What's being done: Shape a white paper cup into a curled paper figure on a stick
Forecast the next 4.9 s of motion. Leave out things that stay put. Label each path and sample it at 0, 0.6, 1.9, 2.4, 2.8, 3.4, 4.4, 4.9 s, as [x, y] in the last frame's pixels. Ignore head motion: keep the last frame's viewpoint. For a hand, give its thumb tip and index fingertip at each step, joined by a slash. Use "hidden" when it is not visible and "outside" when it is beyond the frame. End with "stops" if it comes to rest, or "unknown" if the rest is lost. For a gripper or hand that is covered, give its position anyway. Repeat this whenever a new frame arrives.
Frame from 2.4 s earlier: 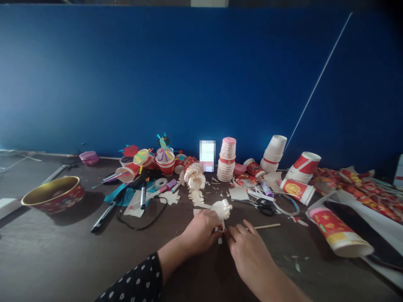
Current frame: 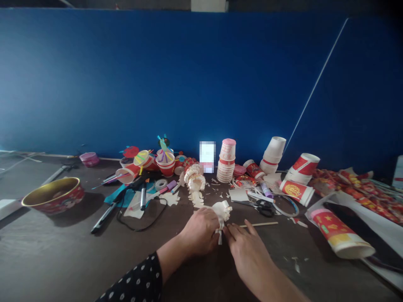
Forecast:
left hand: [219, 233]/[219, 233] [223, 225]/[219, 234] [218, 229]/[218, 230] [218, 228]/[216, 233] [220, 227]/[218, 233] [218, 222]/[218, 230] [221, 220]/[220, 225] [221, 218]/[219, 225]
right hand: [233, 239]/[222, 231] [232, 239]/[220, 227] [244, 233]/[234, 226] [244, 234]/[234, 224] [243, 237]/[232, 223] [244, 234]/[232, 222] stops

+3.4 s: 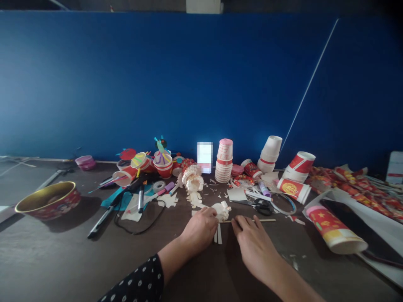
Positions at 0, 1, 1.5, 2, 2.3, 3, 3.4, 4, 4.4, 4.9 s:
left hand: [217, 222]/[216, 230] [219, 220]/[218, 225] [220, 218]/[218, 225] [220, 218]/[218, 224] [220, 219]/[219, 223] [220, 218]/[219, 223] [220, 220]/[219, 224] [220, 217]/[219, 221] stops
right hand: [242, 233]/[231, 222] [241, 233]/[230, 221] [243, 233]/[229, 221] [235, 219]/[231, 224] [234, 218]/[231, 225] [245, 218]/[241, 225] [247, 221]/[244, 227] [244, 223]/[240, 229] stops

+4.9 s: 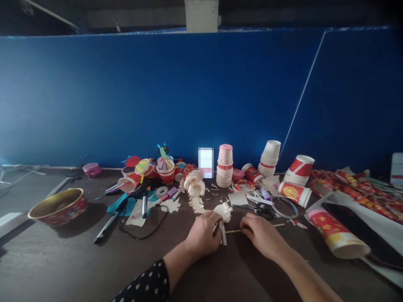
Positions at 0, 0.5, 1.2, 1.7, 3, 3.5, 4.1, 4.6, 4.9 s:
left hand: [217, 229]/[223, 224] [224, 246]/[222, 239] [226, 240]/[224, 240] [227, 239]/[225, 243] [220, 237]/[223, 240] [221, 237]/[223, 240] [223, 241]/[226, 246] stops
right hand: [246, 229]/[242, 232] [247, 227]/[245, 232] [246, 232]/[244, 237] [244, 234]/[241, 240] [236, 242]/[228, 246] [234, 240]/[233, 251] [234, 240]/[233, 249] stops

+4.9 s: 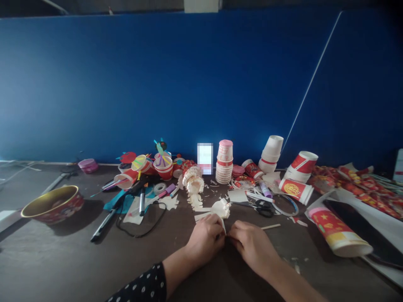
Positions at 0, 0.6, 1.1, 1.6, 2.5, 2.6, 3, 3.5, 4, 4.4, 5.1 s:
right hand: [233, 236]/[230, 245] [231, 231]/[226, 237] [232, 231]/[227, 238] [235, 239]/[229, 244] [238, 242]/[229, 249] [236, 242]/[229, 249] [236, 242]/[230, 246] [235, 241]/[228, 244] [233, 238]/[227, 241] [232, 238]/[227, 238] [238, 239]/[224, 231]

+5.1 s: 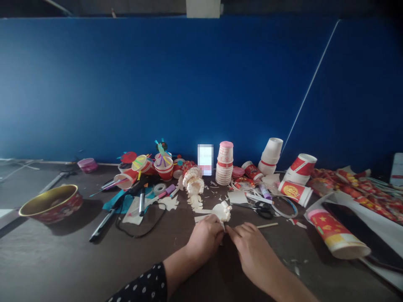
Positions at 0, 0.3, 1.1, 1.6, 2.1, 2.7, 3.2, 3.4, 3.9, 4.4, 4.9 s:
thin wooden stick: [253, 228] [254, 227] [253, 224] [250, 224] [248, 222] stops
left hand: [221, 231]/[222, 240] [218, 230]/[222, 237] [221, 229]/[223, 237] [221, 228]/[221, 237] [220, 229]/[221, 232] [219, 230]/[221, 227] [218, 224]/[218, 229] [217, 223]/[218, 226] [217, 223]/[218, 227] [218, 222]/[219, 226] [217, 219]/[218, 222]
right hand: [237, 240]/[224, 232] [235, 238]/[225, 239] [233, 235]/[224, 232] [252, 233]/[238, 228] [249, 232]/[237, 225] [248, 232]/[238, 227] [248, 235]/[235, 223] [247, 235]/[234, 222] [245, 232]/[235, 221] stops

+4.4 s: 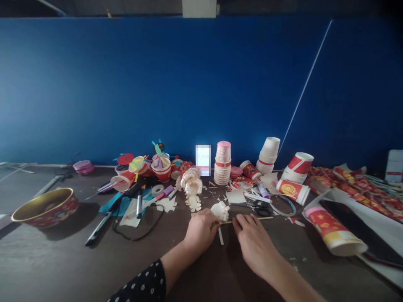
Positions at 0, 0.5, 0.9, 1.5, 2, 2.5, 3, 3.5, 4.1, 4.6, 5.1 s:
thin wooden stick: [246, 221] [247, 220] [247, 220] [247, 219] [247, 220] [248, 220] [258, 221] [249, 229] [248, 229] [252, 229] [253, 231]
left hand: [217, 223]/[218, 227] [216, 220]/[217, 223] [218, 222]/[218, 225] [219, 220]/[217, 226] [220, 220]/[219, 225] [220, 220]/[219, 224] [220, 218]/[218, 224] [218, 218]/[218, 223] [218, 222]/[220, 219] [225, 240]/[221, 237] [227, 238]/[226, 241]
right hand: [241, 231]/[233, 223] [241, 232]/[231, 222] [242, 231]/[231, 222] [239, 228]/[231, 224] [236, 222]/[230, 225] [233, 217]/[232, 223] [250, 219]/[248, 227] [239, 226]/[237, 235] [239, 228]/[236, 234] [243, 228]/[241, 236] [245, 230]/[244, 239]

